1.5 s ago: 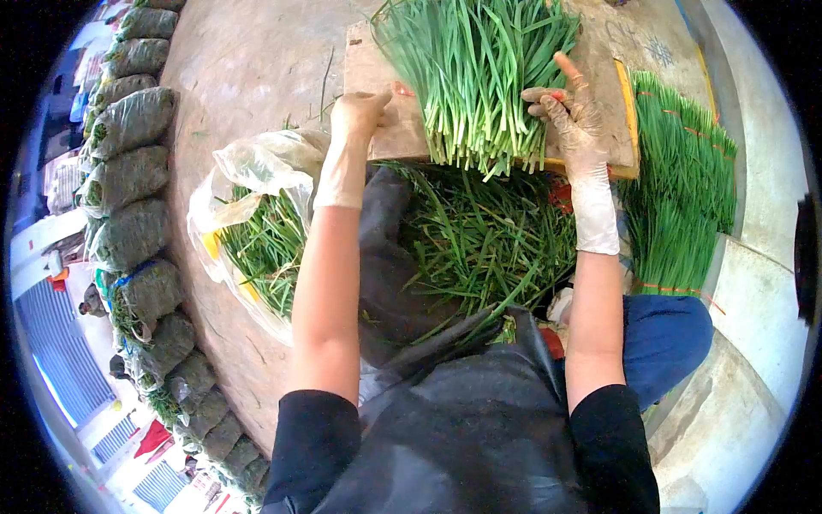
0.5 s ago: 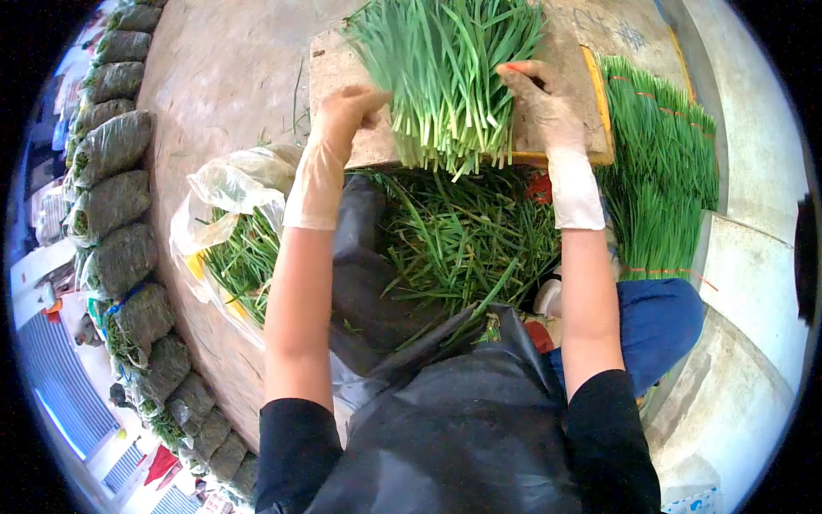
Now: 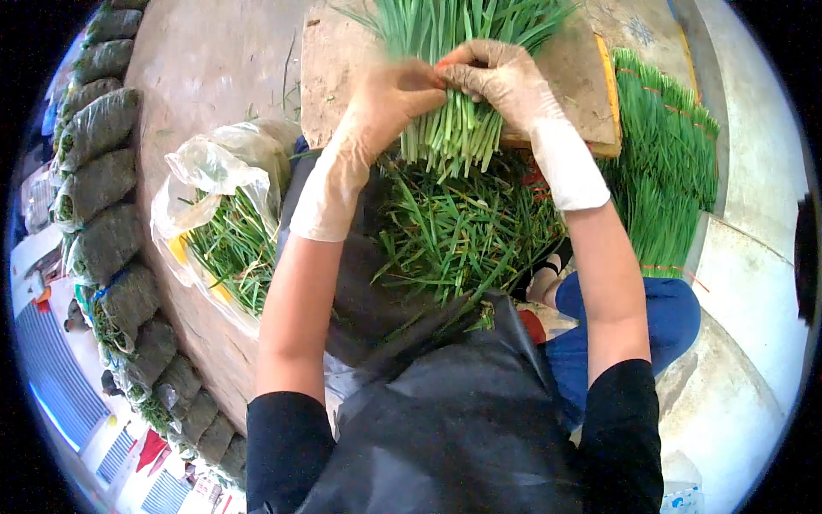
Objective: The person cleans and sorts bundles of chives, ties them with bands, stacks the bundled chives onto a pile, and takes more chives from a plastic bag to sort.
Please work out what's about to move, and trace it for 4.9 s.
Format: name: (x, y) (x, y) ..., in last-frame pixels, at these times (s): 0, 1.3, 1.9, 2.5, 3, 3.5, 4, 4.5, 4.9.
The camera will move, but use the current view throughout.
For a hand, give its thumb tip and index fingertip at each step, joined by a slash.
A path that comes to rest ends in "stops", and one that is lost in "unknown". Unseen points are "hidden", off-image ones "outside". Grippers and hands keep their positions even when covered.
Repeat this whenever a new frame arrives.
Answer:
bunch of green chives: (460, 45) (437, 72) (437, 77) (439, 79) (435, 69) (435, 65) (431, 67) (425, 68) (428, 79)
red tie band: (443, 64) (422, 69) (426, 68) (428, 69) (430, 75) (432, 80) (442, 66) (418, 73) (411, 74)
left hand: (444, 96)/(438, 86) (422, 72)/(424, 57) (424, 76)/(409, 40) (424, 79)/(410, 39) (434, 71)/(434, 71) (428, 69)/(429, 81) (421, 91)/(421, 72) (409, 92)/(408, 78) (404, 83)/(393, 67)
right hand: (441, 72)/(442, 74) (430, 75)/(425, 41) (430, 74)/(418, 36) (438, 79)/(421, 42) (433, 81)/(427, 22) (434, 88)/(442, 77) (447, 77)/(453, 73) (426, 79)/(432, 70) (429, 79)/(431, 67)

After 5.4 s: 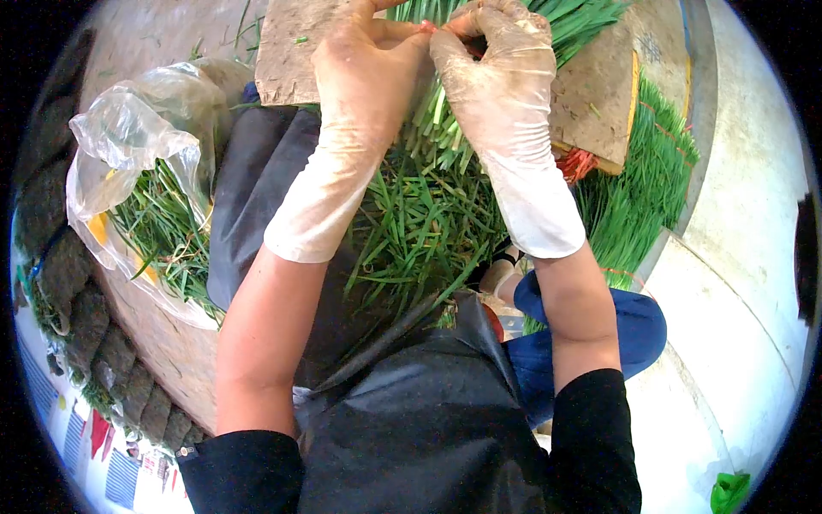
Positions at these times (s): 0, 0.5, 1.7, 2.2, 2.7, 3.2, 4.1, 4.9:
bunch of green chives: (469, 39) (464, 28) (528, 52) (570, 50) (587, 17) outside (563, 8) (534, 23)
red tie band: (429, 27) (432, 36) (507, 55) (542, 86) (563, 67) (551, 56) (527, 35) (489, 37)
left hand: (421, 35)/outside (425, 36)/(423, 17) (548, 5)/outside (543, 106)/(489, 20) (611, 32)/outside (515, 32)/outside outside (433, 49)/(418, 33)
right hand: (454, 39)/(470, 35) (442, 44)/(457, 37) (568, 74)/(553, 62) (600, 125)/(596, 120) (612, 64)/(597, 48) (602, 51)/(606, 34) (548, 95)/(548, 68) (529, 77)/(519, 74)

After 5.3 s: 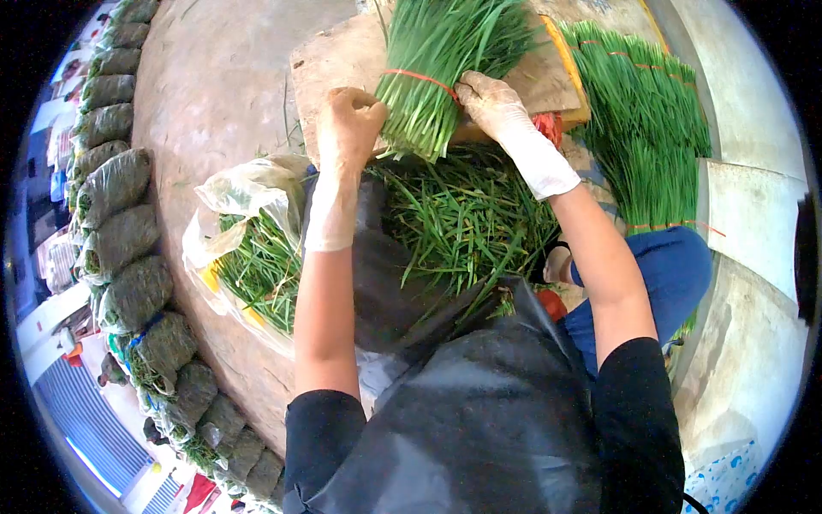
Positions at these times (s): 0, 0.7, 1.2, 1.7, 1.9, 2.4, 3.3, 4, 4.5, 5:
bunch of green chives: (443, 54) (493, 43) (506, 75) (506, 76) (535, 73) (522, 73) (507, 73) (423, 365) (398, 395) (397, 381)
red tie band: (424, 78) (440, 80) (449, 91) (445, 82) hidden hidden (438, 124) (357, 437) (359, 449) (355, 436)
left hand: (377, 109)/(373, 105) (433, 131)/(405, 51) (378, 63)/(356, 31) (416, 66)/(401, 26) (453, 116)/(421, 35) (437, 91)/(418, 58) (451, 131)/(427, 71) (387, 445)/(351, 387) (387, 460)/(371, 408) (381, 447)/(379, 404)
right hand: (457, 85)/(460, 85) (413, 31)/(419, 35) (432, 43)/(436, 43) (425, 26)/(430, 19) (413, 22)/(412, 20) (438, 87)/(441, 101) (452, 205)/(456, 177) (526, 462)/(532, 457) (411, 450)/(389, 459) (414, 418)/(401, 414)

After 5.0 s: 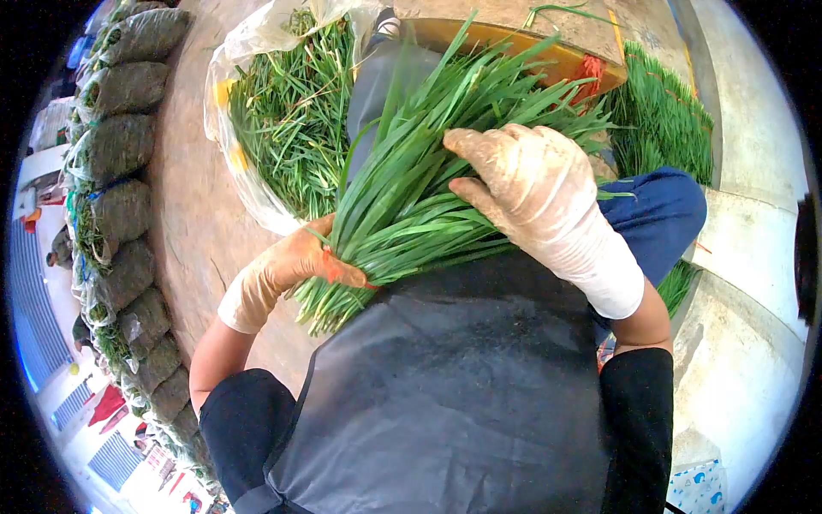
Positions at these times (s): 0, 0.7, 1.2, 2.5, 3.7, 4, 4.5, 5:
bunch of green chives: (424, 186) (441, 189) (436, 191) (430, 205) (448, 48) (501, 64) (522, 128) (512, 146)
red tie band: (330, 263) (328, 269) (323, 271) (331, 271) (557, 104) (553, 90) (524, 106) (513, 125)
left hand: (365, 284)/(377, 230) (358, 292)/(368, 225) (355, 295)/(361, 222) (365, 293)/(375, 229) (352, 165)/(369, 79) (491, 162)/(479, 36) (506, 126)/(498, 64) (532, 147)/(502, 76)
right hand: (466, 186)/(465, 151) (550, 133)/(549, 93) (553, 123)/(551, 84) (482, 105)/(484, 95) (480, 157)/(504, 2) (507, 92)/outside unknown

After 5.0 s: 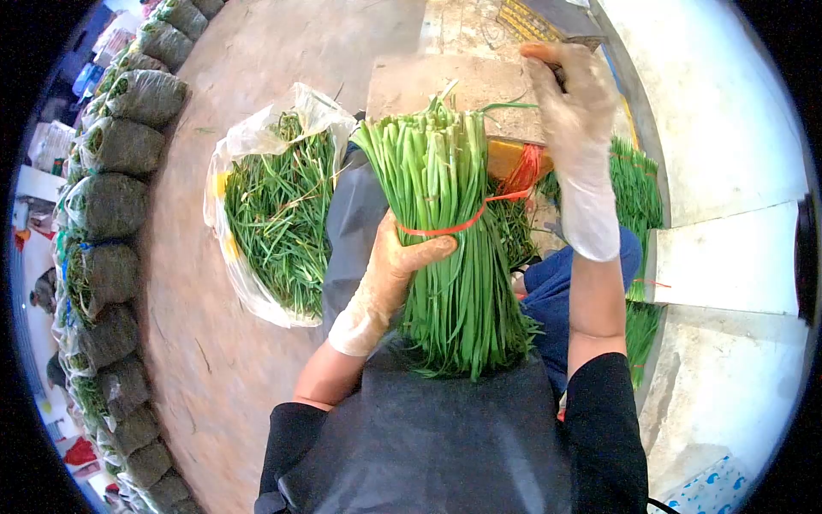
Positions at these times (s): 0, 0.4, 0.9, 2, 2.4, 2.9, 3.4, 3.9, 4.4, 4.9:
bunch of green chives: (447, 244) (443, 246) (436, 250) (417, 233) (415, 235) (423, 228) (405, 207) (448, 225) (467, 239) (456, 252)
red tie band: (447, 230) (442, 230) (426, 224) (413, 233) (408, 235) (425, 225) (411, 246) hidden hidden hidden
single chive leaf: hidden hidden hidden hidden (444, 190) (444, 140) (501, 155) hidden hidden hidden
single chive stalk: hidden hidden hidden hidden hidden hidden hidden hidden (512, 193) (490, 195)
left hand: (457, 244)/(441, 193) (457, 240)/(438, 194) (457, 234)/(434, 198) (453, 225)/(400, 195) (447, 231)/(405, 197) (456, 231)/(402, 185) (429, 249)/(392, 189) (451, 276)/(417, 209) (433, 277)/(427, 212) (429, 284)/(438, 222)
right hand: (518, 65)/(522, 51) (518, 84)/(534, 66) (448, 186)/(447, 167) (443, 198)/(448, 174) (435, 211)/(440, 192) (430, 168)/(416, 75) (581, 143)/(578, 100) (468, 172)/(444, 143) (511, 61)/(498, 38) (486, 217)/(478, 186)

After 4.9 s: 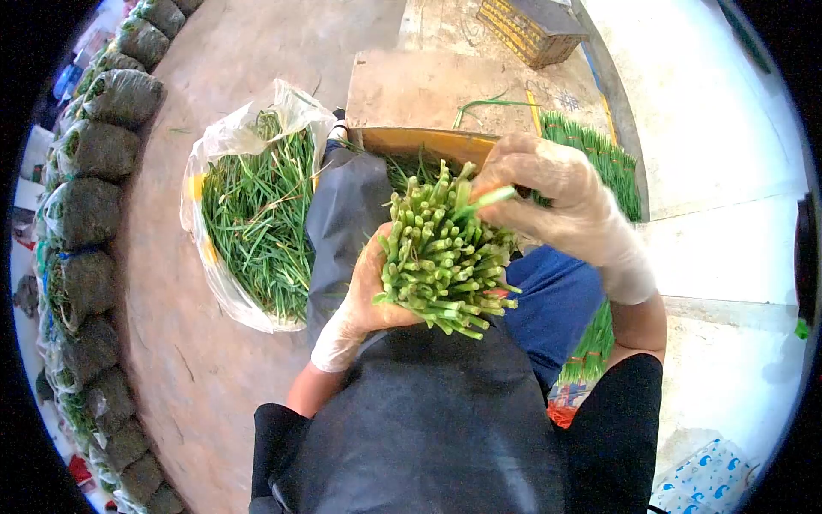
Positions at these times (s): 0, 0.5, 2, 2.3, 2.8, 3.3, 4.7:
bunch of green chives: (447, 254) (457, 257) (413, 267) (413, 269) (413, 229) (408, 241) (425, 200)
single chive stalk: (488, 199) (596, 111) hidden hidden hidden hidden hidden
left hand: (422, 288)/(426, 223) (417, 281)/(423, 201) (404, 330)/(394, 257) (410, 327)/(398, 235) (426, 293)/(379, 205) (425, 310)/(400, 232) (452, 220)/(390, 158)

